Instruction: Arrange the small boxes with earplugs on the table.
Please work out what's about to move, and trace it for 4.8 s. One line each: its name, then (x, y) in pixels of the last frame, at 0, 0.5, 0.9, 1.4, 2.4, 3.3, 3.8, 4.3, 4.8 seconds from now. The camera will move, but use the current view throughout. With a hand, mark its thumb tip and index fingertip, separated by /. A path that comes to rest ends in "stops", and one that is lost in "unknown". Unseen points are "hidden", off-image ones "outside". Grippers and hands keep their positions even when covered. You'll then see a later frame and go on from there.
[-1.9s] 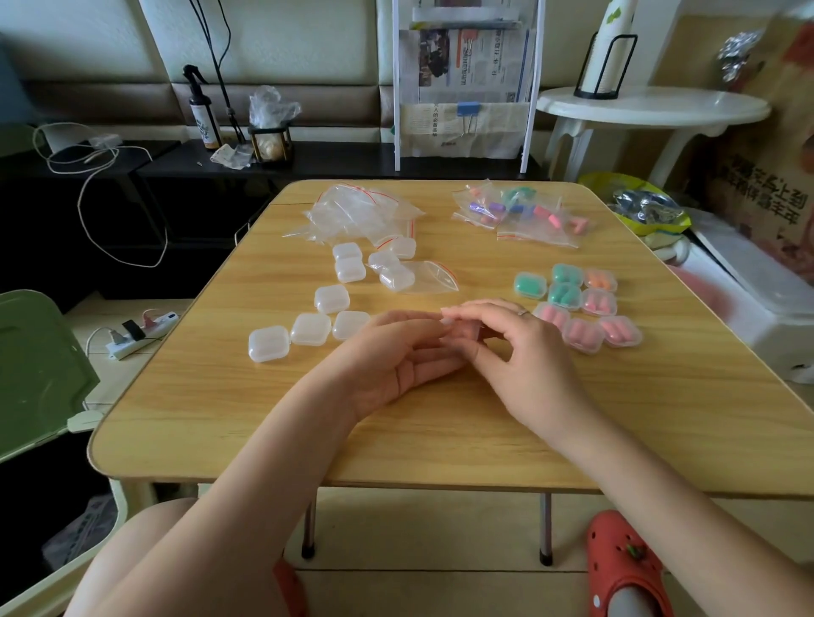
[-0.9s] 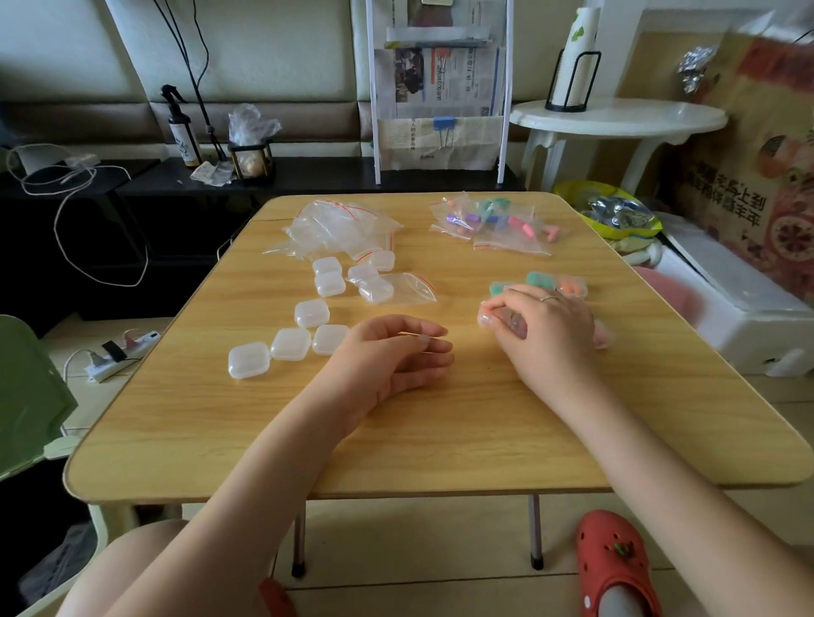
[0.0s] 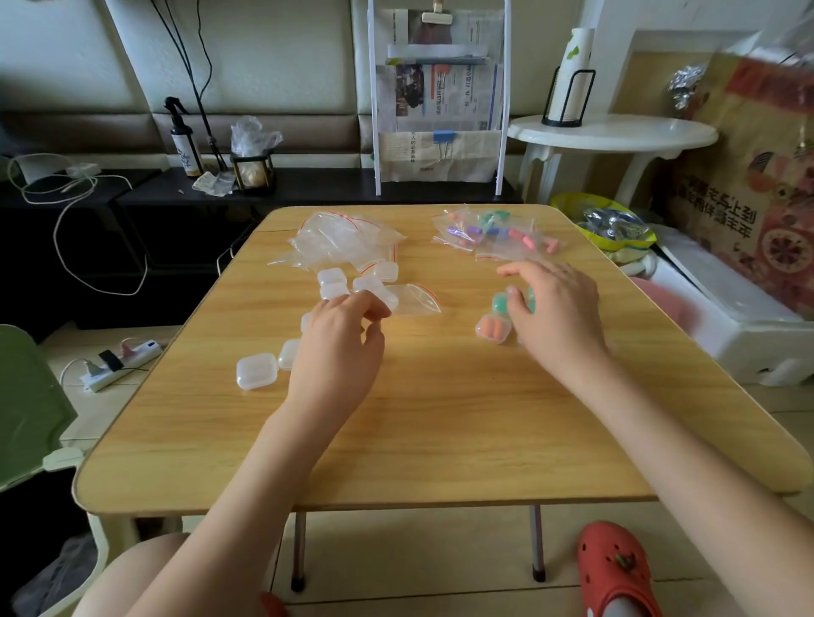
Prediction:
small clear box for pink earplugs: (383, 299) (381, 293) (380, 293) (382, 293) (428, 357) stops
empty clear zip bag: (417, 300) (413, 288) (401, 230) (387, 219) stops
clear zip bag for pink earplugs: (521, 242) (521, 242) (521, 242) (513, 238) (462, 291) (429, 306) (436, 309) (437, 306) (438, 331)
pink foam earplug: (516, 234) (516, 234) (516, 234) hidden hidden (430, 307) (446, 316) (443, 315) (452, 318)
pink foam earplug: (529, 242) (529, 242) (529, 242) (515, 238) hidden (430, 292) (442, 302) (442, 300) hidden
left hand: (369, 322)/(386, 309) (390, 324)/(395, 287) (395, 326)/(400, 288) (408, 320)/(403, 277) (459, 335)/(450, 324) (432, 324)/(437, 327) (432, 321)/(430, 339) (430, 322)/(431, 334) (434, 324)/(425, 353)
right hand: (514, 287)/(501, 270) (405, 280)/(404, 265) (412, 235)/(406, 237) (507, 267)/(505, 260) (462, 298)/(474, 285) (440, 332)/(443, 327) (444, 337)/(437, 324) (443, 329)/(449, 334) (443, 337)/(451, 357)

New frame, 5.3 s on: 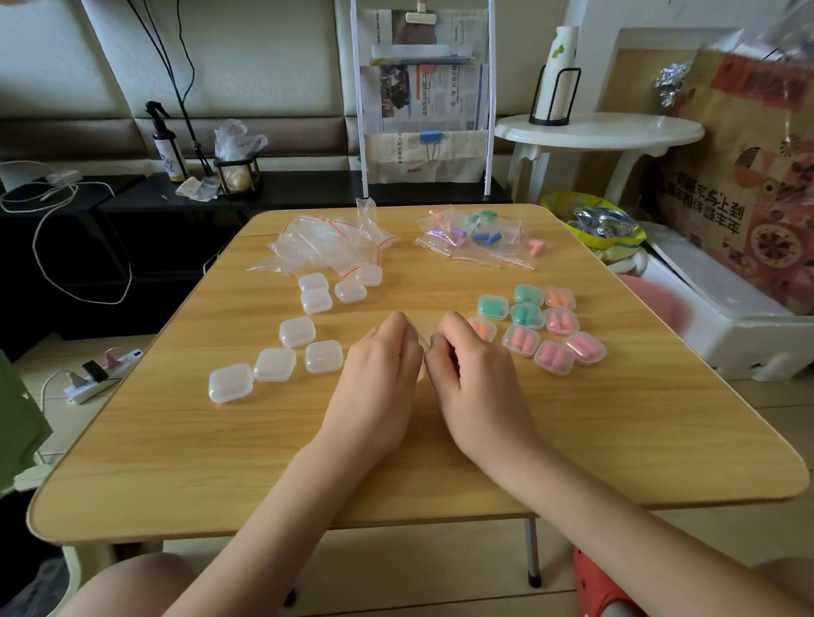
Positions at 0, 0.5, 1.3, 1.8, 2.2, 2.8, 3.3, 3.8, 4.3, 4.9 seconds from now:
clear zip bag for pink earplugs: (424, 341) (429, 325) (422, 329) (421, 338) (419, 316) (426, 307) (427, 315) (426, 328) (421, 320) (418, 331)
pink foam earplug: (444, 326) (454, 329) hidden hidden (410, 325) (409, 313) (414, 325) (415, 330) (427, 330) (420, 333)
pink foam earplug: hidden hidden hidden hidden (401, 307) (393, 305) (404, 322) (409, 325) (416, 320) (411, 328)
left hand: (410, 327)/(406, 361) (415, 323)/(406, 351) (420, 326)/(411, 363) (397, 318)/(381, 356) (441, 344)/(425, 369) (378, 299)/(392, 302) (395, 325)/(385, 329) (404, 331)/(386, 325) (382, 315)/(371, 315) (389, 319)/(376, 313)
right hand: (431, 337)/(443, 359) (415, 344)/(423, 367) (428, 340)/(443, 372) (439, 333)/(440, 332) (438, 333)/(425, 296) (438, 313)/(409, 304) (418, 326)/(408, 317) (419, 333)/(404, 324) (422, 324)/(416, 318) (434, 350)/(406, 321)

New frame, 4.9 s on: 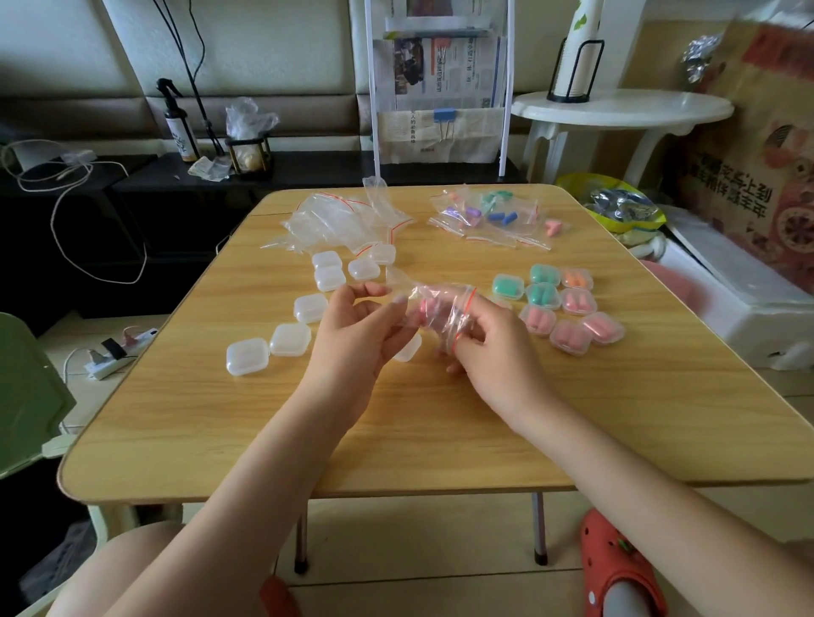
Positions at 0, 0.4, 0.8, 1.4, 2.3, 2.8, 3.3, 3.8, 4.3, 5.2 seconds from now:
small clear box for pink earplugs: (407, 345) (407, 345) (407, 345) (407, 345) (407, 345) (407, 345) (406, 337) (410, 325) (425, 336) (435, 325)
clear zip bag for pink earplugs: (435, 307) (422, 300) (375, 291) (379, 186) (390, 204) stops
pink foam earplug: (435, 310) (431, 318) (454, 292) (454, 291) (439, 305) hidden hidden hidden hidden hidden
pink foam earplug: (426, 305) (420, 323) (444, 309) (442, 307) (433, 314) (441, 323) (450, 331) (459, 340) (463, 337) (471, 331)
left hand: (405, 296)/(391, 289) (375, 290)/(368, 286) (307, 267)/(309, 263) (360, 181)/(364, 211) (431, 320)/(439, 301) (424, 326)/(424, 316) (403, 346)/(400, 309) (413, 356)/(416, 281) (441, 353)/(420, 315) (437, 327)/(449, 302)
right hand: (449, 328)/(421, 298) (419, 326)/(421, 308) (449, 296)/(445, 302) (447, 298)/(443, 310) (441, 296)/(429, 324) (426, 313)/(409, 293) (452, 327)/(421, 327) (402, 330)/(418, 327) (435, 311)/(437, 349) (471, 288)/(449, 319)

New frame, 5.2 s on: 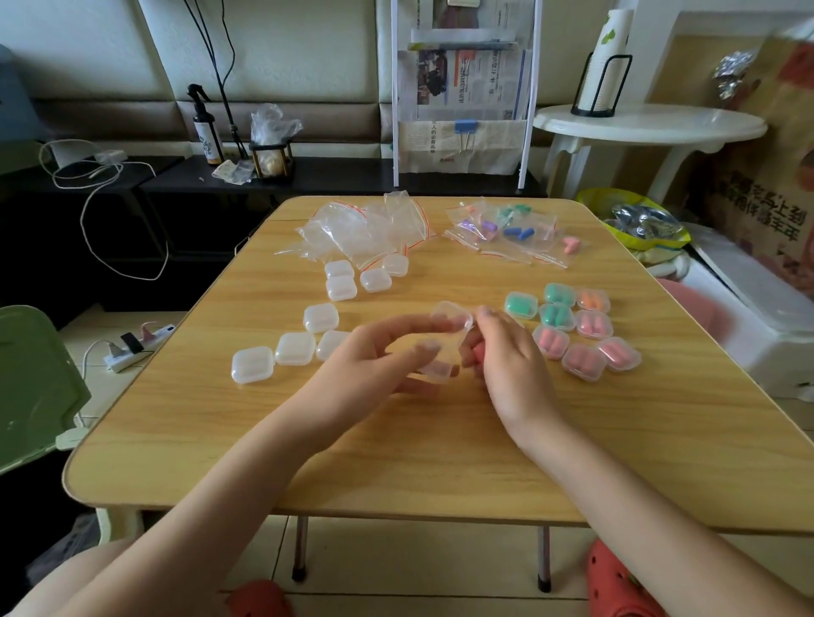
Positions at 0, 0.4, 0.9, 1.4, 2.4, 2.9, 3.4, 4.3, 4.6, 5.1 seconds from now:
small clear box for pink earplugs: (443, 343) (424, 336) (434, 337) (432, 340) (424, 326) (431, 344) (432, 333) (523, 271) (527, 276) (527, 280)
pink foam earplug: hidden hidden (427, 354) (420, 347) (415, 339) (424, 355) (432, 335) (519, 273) (520, 276) (522, 280)
pink foam earplug: (480, 351) (486, 340) (465, 348) (469, 342) (429, 345) (437, 353) (442, 337) (528, 271) (529, 274) (531, 280)
left hand: (444, 347)/(458, 321) (437, 360)/(432, 311) (444, 363)/(443, 315) (430, 345)/(439, 320) (423, 338)/(426, 315) (433, 330)/(418, 325) (421, 332)/(413, 318) (428, 343)/(432, 331) (424, 340)/(429, 334) (398, 323)/(408, 322)
right hand: (482, 307)/(458, 338) (456, 330)/(462, 329) (434, 345)/(421, 339) (433, 341)/(468, 324) (428, 347)/(422, 337) (447, 321)/(441, 308) (422, 337)/(432, 321) (514, 275)/(515, 274) (522, 277)/(517, 279) (511, 271)/(502, 285)

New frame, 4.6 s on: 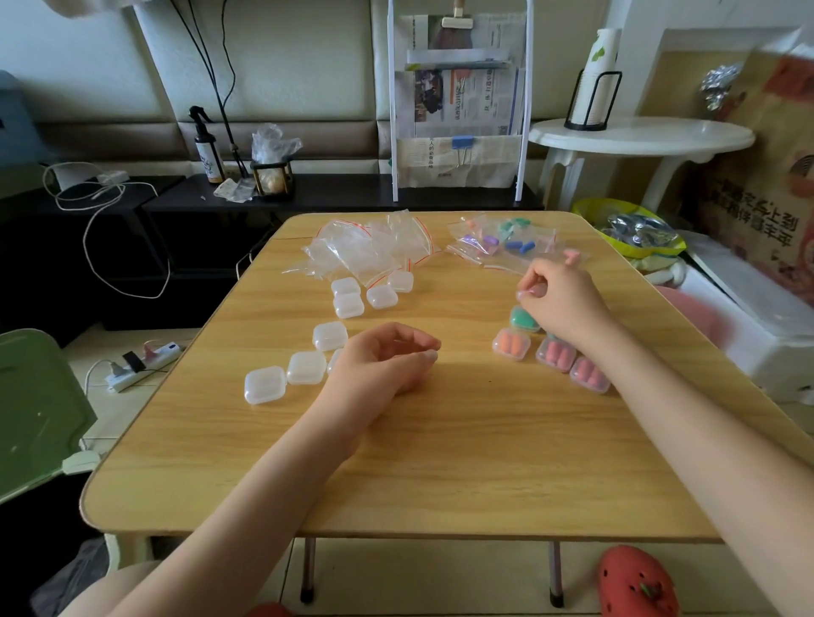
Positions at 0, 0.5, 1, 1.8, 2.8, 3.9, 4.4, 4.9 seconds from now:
clear zip bag for purple earplugs: (478, 243) (478, 243) (478, 243) (464, 244) (457, 339) (470, 365) (502, 335) (499, 341)
pair of purple earplugs: (481, 242) (481, 242) (481, 242) (463, 247) (431, 359) hidden hidden hidden
empty small clear box: (336, 363) hidden hidden (358, 338) hidden (358, 343) stops
left hand: (435, 357)/(440, 351) (409, 340)/(419, 340) (376, 345)/(357, 301) (379, 337)/(362, 290) (413, 324)/(404, 320) (467, 351)/(465, 377) (493, 326)/(485, 369) (507, 339)/(480, 368)
right hand: (526, 291)/(521, 292) (515, 285)/(507, 299) (406, 278)/(395, 247) (488, 257)/(477, 258) (488, 347)/(472, 330) (460, 380)/(479, 396) (491, 340)/(492, 372) (499, 342)/(511, 366)

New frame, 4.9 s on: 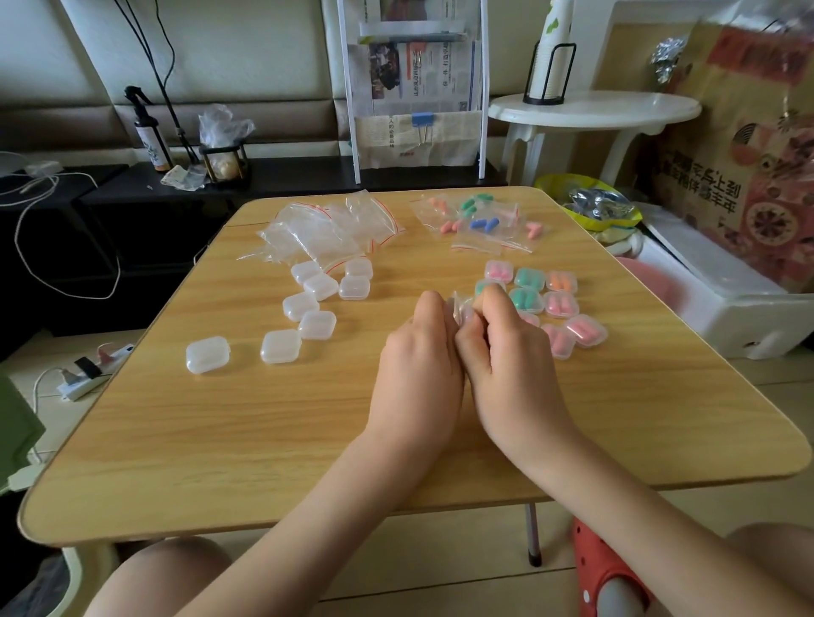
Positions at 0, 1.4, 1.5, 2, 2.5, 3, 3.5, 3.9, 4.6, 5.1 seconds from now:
clear zip bag for purple earplugs: (459, 312) (473, 310) (472, 314) (467, 318) (456, 334) (454, 340) (433, 334) (347, 277) (329, 221) (329, 221)
pair of purple earplugs: hidden (443, 310) (447, 315) (446, 323) (447, 347) (451, 349) (440, 340) (441, 293) (410, 291) (434, 292)
left hand: (467, 309)/(443, 341) (424, 301)/(431, 310) (428, 305)/(436, 315) (411, 306)/(414, 317) (409, 317)/(403, 318) (412, 318)/(406, 317) (378, 315)/(378, 315) (283, 267)/(298, 258) (275, 237)/(298, 188) (372, 295)/(372, 255)
right hand: (461, 314)/(473, 337) (460, 318)/(444, 287) (467, 324)/(441, 292) (462, 309)/(454, 312) (451, 353)/(428, 336) (457, 347)/(430, 338) (446, 347)/(462, 359) (444, 297)/(444, 291) (411, 302)/(418, 299) (435, 303)/(414, 302)

